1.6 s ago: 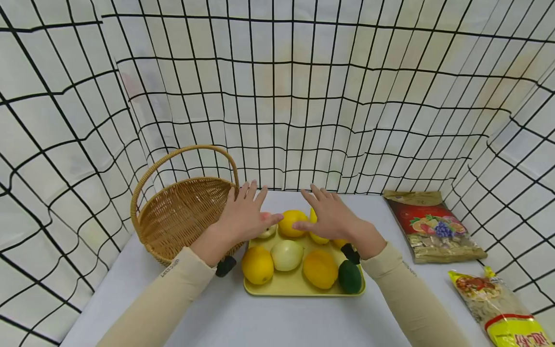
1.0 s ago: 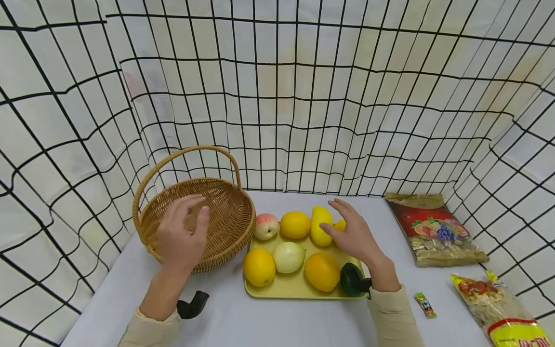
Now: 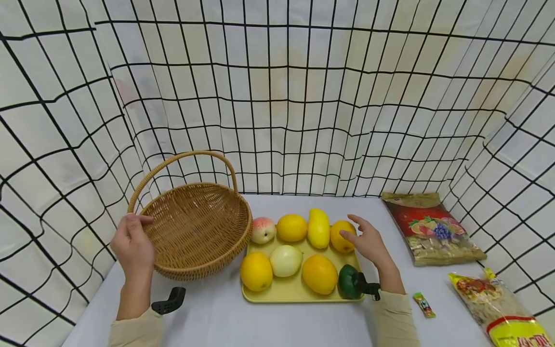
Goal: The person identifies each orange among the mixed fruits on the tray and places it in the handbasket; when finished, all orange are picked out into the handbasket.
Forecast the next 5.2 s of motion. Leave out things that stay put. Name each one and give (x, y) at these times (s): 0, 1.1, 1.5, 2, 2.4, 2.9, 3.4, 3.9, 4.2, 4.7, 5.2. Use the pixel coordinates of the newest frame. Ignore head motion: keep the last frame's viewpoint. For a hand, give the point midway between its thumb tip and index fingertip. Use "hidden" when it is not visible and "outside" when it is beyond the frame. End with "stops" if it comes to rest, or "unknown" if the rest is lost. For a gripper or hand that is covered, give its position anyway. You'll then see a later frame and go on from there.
orange: (343, 236) (340, 235) (341, 232) (329, 219) (294, 223) (256, 228) (225, 226) (204, 238) (198, 239) (191, 255) (190, 258)
right hand: (333, 222) (332, 231) (333, 226) (323, 213) (291, 216) (252, 220) (222, 220) (194, 234) (188, 235) (180, 250) (179, 253)

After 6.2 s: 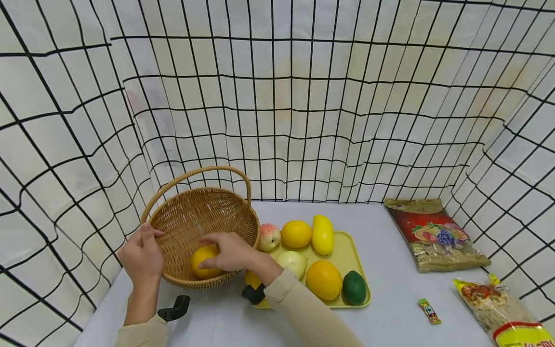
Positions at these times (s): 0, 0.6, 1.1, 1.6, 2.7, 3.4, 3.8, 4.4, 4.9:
orange: (206, 262) (216, 246) stops
orange: (253, 280) (253, 280) (253, 280) (253, 280) (259, 275) (258, 276) (258, 270) (269, 249) (273, 240)
right hand: (188, 252) (203, 243) (241, 241) (256, 244) (244, 266) (244, 273) (244, 266) (258, 244) (261, 236)

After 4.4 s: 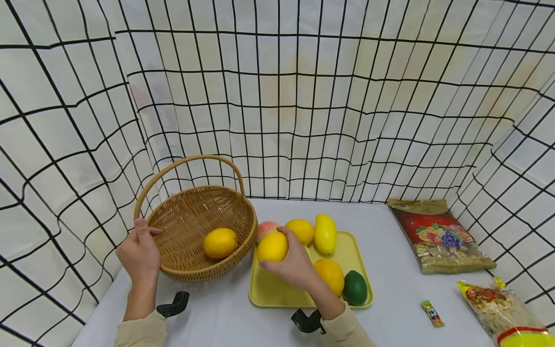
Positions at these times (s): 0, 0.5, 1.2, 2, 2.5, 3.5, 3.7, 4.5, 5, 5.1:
orange: (272, 249) (278, 240) (268, 239) (237, 229) (221, 237) (204, 257) (201, 258) (192, 257) (193, 232) (193, 232)
right hand: (260, 242) (263, 234) (254, 234) (224, 224) (207, 233) (188, 254) (187, 255) (185, 246) (202, 242) (209, 243)

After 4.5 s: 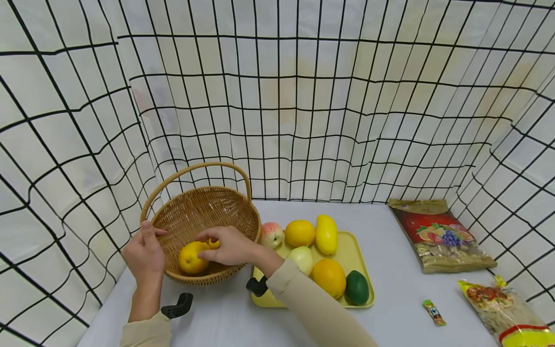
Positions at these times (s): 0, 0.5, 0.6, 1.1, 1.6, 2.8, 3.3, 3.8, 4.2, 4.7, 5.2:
orange: (194, 258) (195, 233) stops
orange: (329, 278) (329, 278) (329, 278) (329, 278) (329, 278) (326, 280) (328, 274) (332, 253) (323, 247) (301, 239) (269, 234)
right hand: (188, 247) (205, 243) (211, 244) (253, 254) (296, 254) (310, 275) (313, 269) (317, 248) (310, 242) (291, 233) (257, 226)

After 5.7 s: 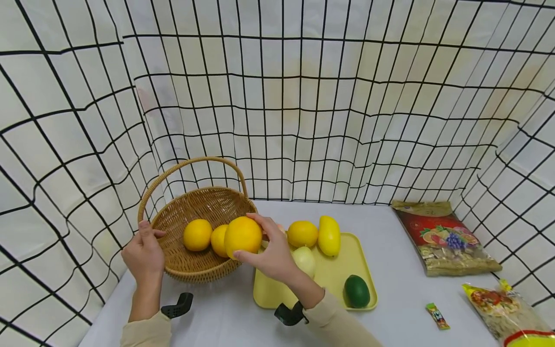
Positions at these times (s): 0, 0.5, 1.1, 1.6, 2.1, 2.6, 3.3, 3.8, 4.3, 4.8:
orange: (243, 238) (227, 239) (208, 250) (206, 253) (204, 257) (201, 259) stops
right hand: (230, 232) (213, 234) (196, 241) (193, 246) (191, 252) (195, 249) (225, 235) (258, 228) (287, 217) (299, 217)

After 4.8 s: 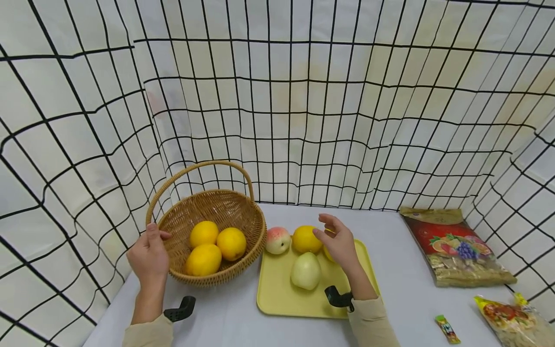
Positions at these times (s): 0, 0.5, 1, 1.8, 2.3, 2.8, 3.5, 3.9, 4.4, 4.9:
orange: (306, 240) (306, 240) (306, 240) (306, 238) (307, 238) (311, 229) (293, 229) (275, 232) (256, 221) (240, 219)
right hand: (305, 222) (297, 226) (297, 232) (299, 234) (297, 234) (300, 226) (282, 226) (268, 228) (249, 217) (231, 215)

